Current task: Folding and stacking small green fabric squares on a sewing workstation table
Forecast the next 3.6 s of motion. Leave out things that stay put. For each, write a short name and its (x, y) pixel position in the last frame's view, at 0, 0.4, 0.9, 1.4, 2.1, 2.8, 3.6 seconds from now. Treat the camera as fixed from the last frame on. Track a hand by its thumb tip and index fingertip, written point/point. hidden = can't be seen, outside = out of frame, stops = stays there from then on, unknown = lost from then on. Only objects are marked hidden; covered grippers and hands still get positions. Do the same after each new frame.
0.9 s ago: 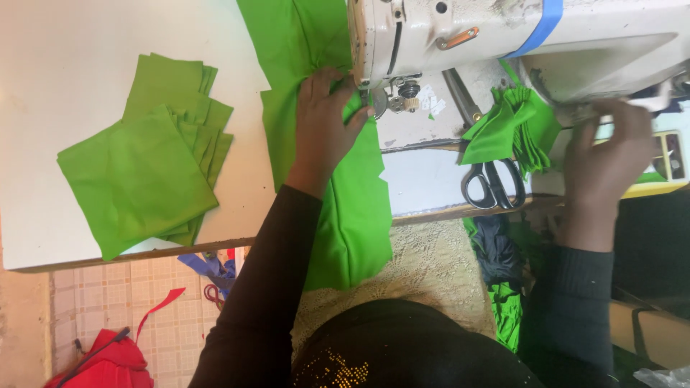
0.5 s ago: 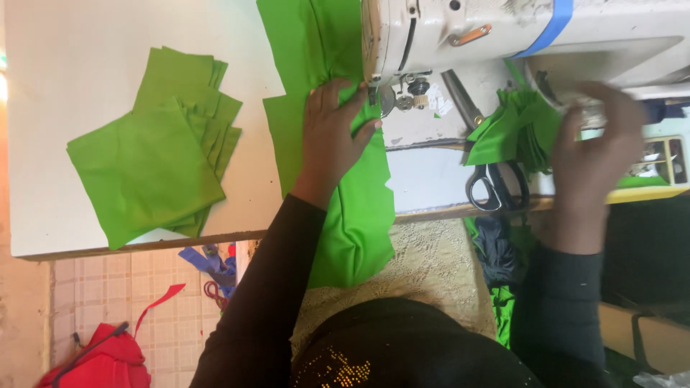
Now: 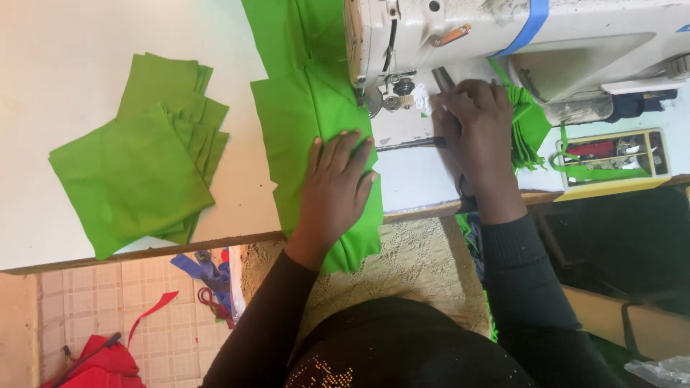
long green fabric panel: (319, 167) (316, 168) (317, 172) (317, 170) (318, 167) (316, 164) (318, 107)
small white label: hidden hidden (386, 177) (393, 163) hidden hidden hidden
left hand: (370, 172)/(369, 139) (366, 179)/(367, 150) (380, 179)/(385, 168) (368, 172)/(370, 170) (353, 171)/(348, 171) (359, 165)/(337, 138) (345, 123)/(332, 87)
right hand: (443, 112)/(441, 101) (441, 116)/(445, 111) (391, 176)/(391, 172) (391, 167)/(394, 155) (369, 193)/(371, 191) (366, 222)/(364, 207) (408, 166)/(403, 147)

